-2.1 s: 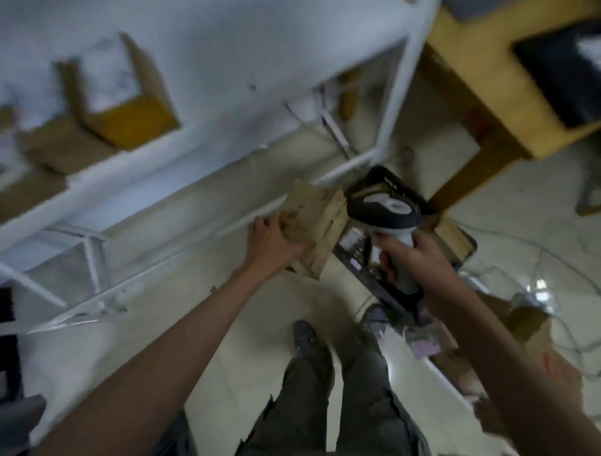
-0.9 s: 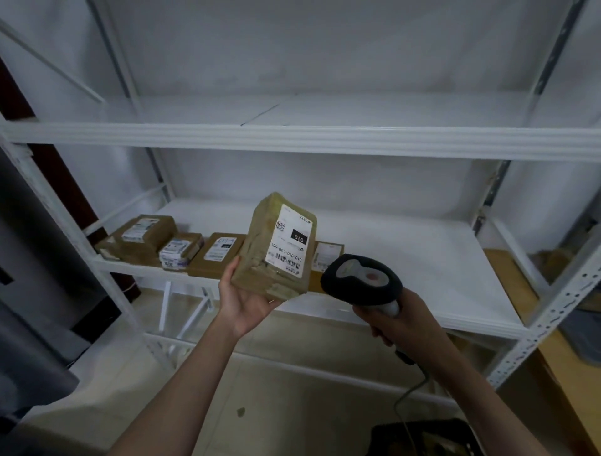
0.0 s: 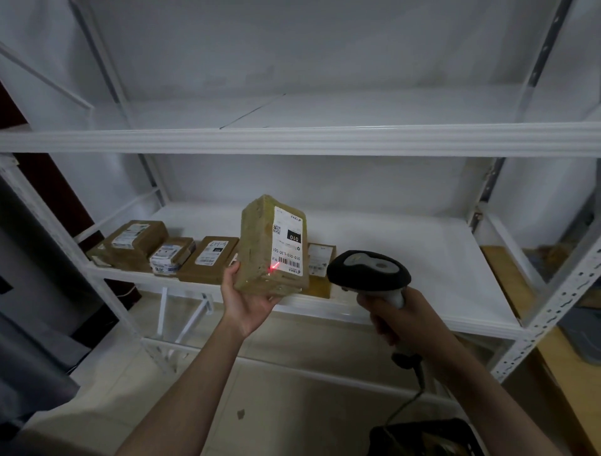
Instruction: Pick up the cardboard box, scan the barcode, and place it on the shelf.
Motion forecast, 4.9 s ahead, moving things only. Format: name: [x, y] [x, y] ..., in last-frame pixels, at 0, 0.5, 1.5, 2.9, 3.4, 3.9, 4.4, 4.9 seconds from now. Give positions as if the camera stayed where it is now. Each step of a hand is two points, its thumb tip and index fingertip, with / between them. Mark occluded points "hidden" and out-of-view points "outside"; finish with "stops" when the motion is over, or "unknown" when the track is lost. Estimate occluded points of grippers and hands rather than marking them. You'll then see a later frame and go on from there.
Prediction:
black and grey barcode scanner: [371, 275] [410, 281] [442, 267] [425, 268] [422, 276] [474, 352] outside outside
olive taped cardboard box: [273, 247] [300, 245] [375, 257] [371, 272] [358, 267] stops
left hand: [244, 259]/[268, 256] [281, 260]/[294, 251] [374, 243]/[361, 261] [371, 297]/[383, 264] [362, 285]/[377, 262] [407, 318]/[417, 308] outside outside
right hand: [358, 294]/[368, 312] [397, 296]/[396, 309] [430, 278]/[433, 276] [413, 278]/[416, 280] [410, 288]/[412, 291] [463, 365]/[469, 366] outside outside

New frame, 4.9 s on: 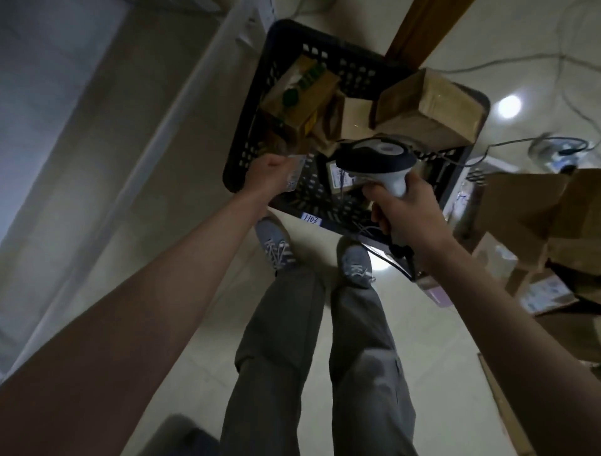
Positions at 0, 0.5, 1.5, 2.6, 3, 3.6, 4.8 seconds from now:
black and grey barcode scanner: [377, 162] [362, 146] [410, 63] hidden hidden hidden hidden
brown cardboard box with green-printed tape: [299, 97] [300, 96] [87, 178] hidden hidden hidden hidden
left hand: [297, 159]/[293, 165] [300, 108]/[293, 132] [148, 253]/[133, 248] unknown
right hand: [369, 187]/[377, 183] [352, 164]/[356, 165] [365, 196]/[411, 271] unknown

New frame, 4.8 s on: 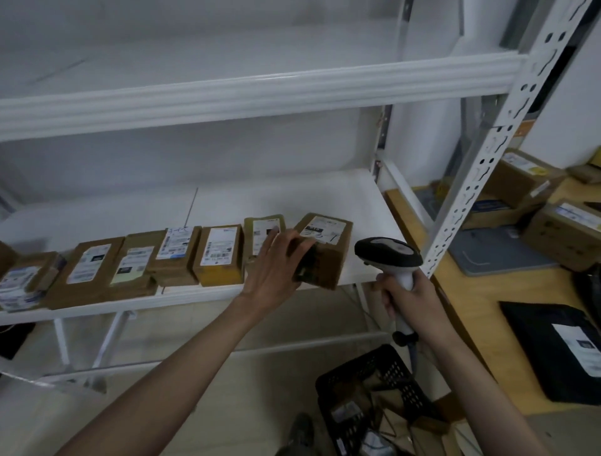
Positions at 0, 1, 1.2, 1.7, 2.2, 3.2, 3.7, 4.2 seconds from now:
black and grey barcode scanner: [390, 257] [381, 258] [388, 271] [436, 379] [413, 437] outside [386, 418] [338, 380]
brown cardboard box with green-printed tape: [320, 248] [313, 235] [313, 233] [314, 243] stops
tan cardboard box with white label: hidden [393, 415] [393, 415] [393, 415] [393, 415] [389, 424] [341, 398] [259, 387]
left hand: [300, 281]/[308, 239] [300, 270]/[319, 247] [311, 275]/[323, 251] [349, 354]/[355, 333] [363, 413]/[363, 396] [374, 437]/[379, 407] [337, 420]/[322, 384] [245, 425]/[241, 363]
right hand: [380, 276]/[379, 275] [372, 274]/[374, 275] [380, 287]/[382, 289] [427, 392]/[430, 401] [405, 447]/outside outside [377, 426]/[380, 445] [327, 402]/[336, 427]

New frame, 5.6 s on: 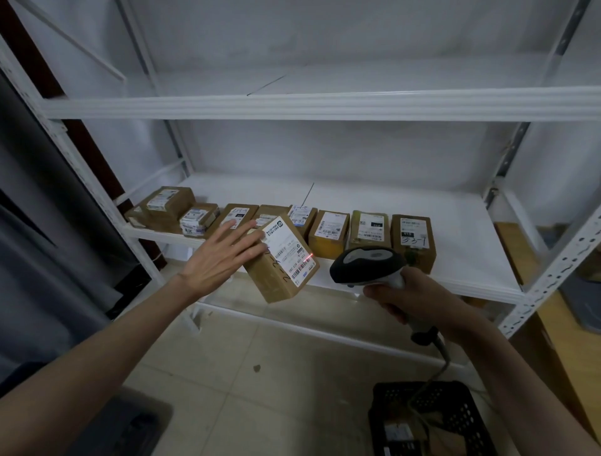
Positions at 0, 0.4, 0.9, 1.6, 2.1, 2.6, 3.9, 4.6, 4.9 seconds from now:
black and grey barcode scanner: [369, 268] [374, 261] [330, 200] [129, 135] [87, 105] [105, 92] [194, 166] [451, 339] [495, 388]
tan cardboard box with white label: [280, 259] [280, 247] [234, 188] [37, 124] outside [27, 66] [22, 75] hidden hidden
left hand: [223, 257]/[262, 237] [227, 255]/[258, 230] [226, 236]/[208, 183] [80, 174]/[21, 117] [36, 137]/outside [61, 101]/[31, 63] [168, 163]/[170, 154] [378, 295]/[379, 298] [417, 341]/[415, 342]
right hand: [364, 288]/[375, 297] [368, 280]/[373, 284] [322, 225]/[323, 230] [125, 158]/[130, 158] [84, 123]/[91, 123] [102, 107]/[105, 109] [189, 185]/[193, 185] [431, 353]/[443, 346] [479, 397]/[491, 394]

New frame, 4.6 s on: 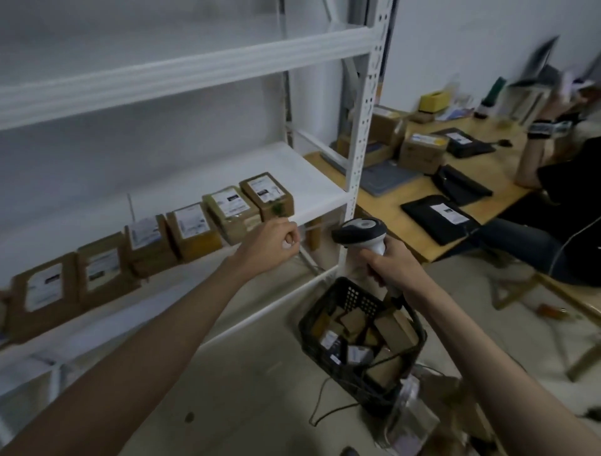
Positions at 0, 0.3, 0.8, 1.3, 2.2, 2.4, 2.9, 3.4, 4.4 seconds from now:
black and grey barcode scanner: [361, 234] [384, 249] [372, 264] [363, 306] [356, 334] [357, 331] [356, 301] [313, 271] [208, 210]
brown cardboard box with handwritten label: [325, 333] [325, 333] [325, 333] [325, 333] [333, 329] [332, 323] [311, 295] [258, 277] [136, 194]
left hand: [295, 243]/[297, 244] [331, 258]/[330, 260] [330, 279]/[330, 279] [331, 309]/[327, 304] [337, 331]/[330, 315] [336, 329]/[324, 311] [312, 294]/[294, 283] [254, 268]/[233, 254] [109, 182]/[71, 160]
right hand: [357, 251]/[358, 242] [382, 261]/[384, 255] [369, 272]/[371, 274] [358, 312]/[362, 314] [351, 342]/[354, 346] [354, 339]/[356, 344] [352, 312]/[356, 317] [313, 289]/[312, 292] [208, 230]/[203, 215]

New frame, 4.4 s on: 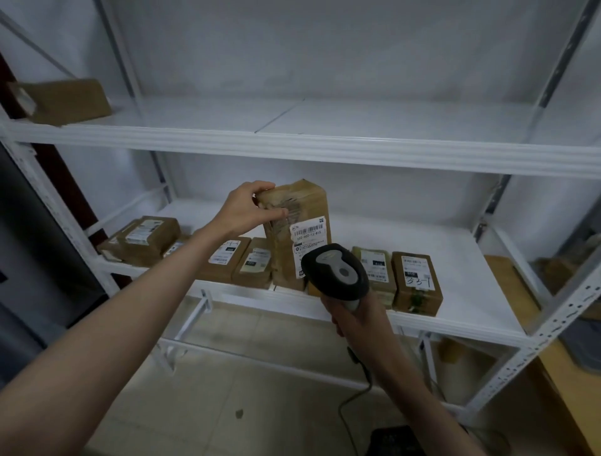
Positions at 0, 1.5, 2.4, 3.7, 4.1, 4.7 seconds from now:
black and grey barcode scanner: [336, 275] [248, 184] [191, 144] [239, 211] [376, 334] outside
brown cardboard box with handwritten label: [298, 228] [186, 153] [99, 80] [76, 95] hidden hidden
left hand: [285, 213]/[275, 187] [152, 119]/[137, 105] [85, 36]/[97, 59] [194, 99]/[199, 101] [356, 218]/[354, 224] [451, 411]/[449, 418]
right hand: [324, 293]/[331, 275] [238, 207]/[243, 217] [179, 157]/[187, 173] [232, 227]/[235, 237] [364, 349]/[365, 364] outside

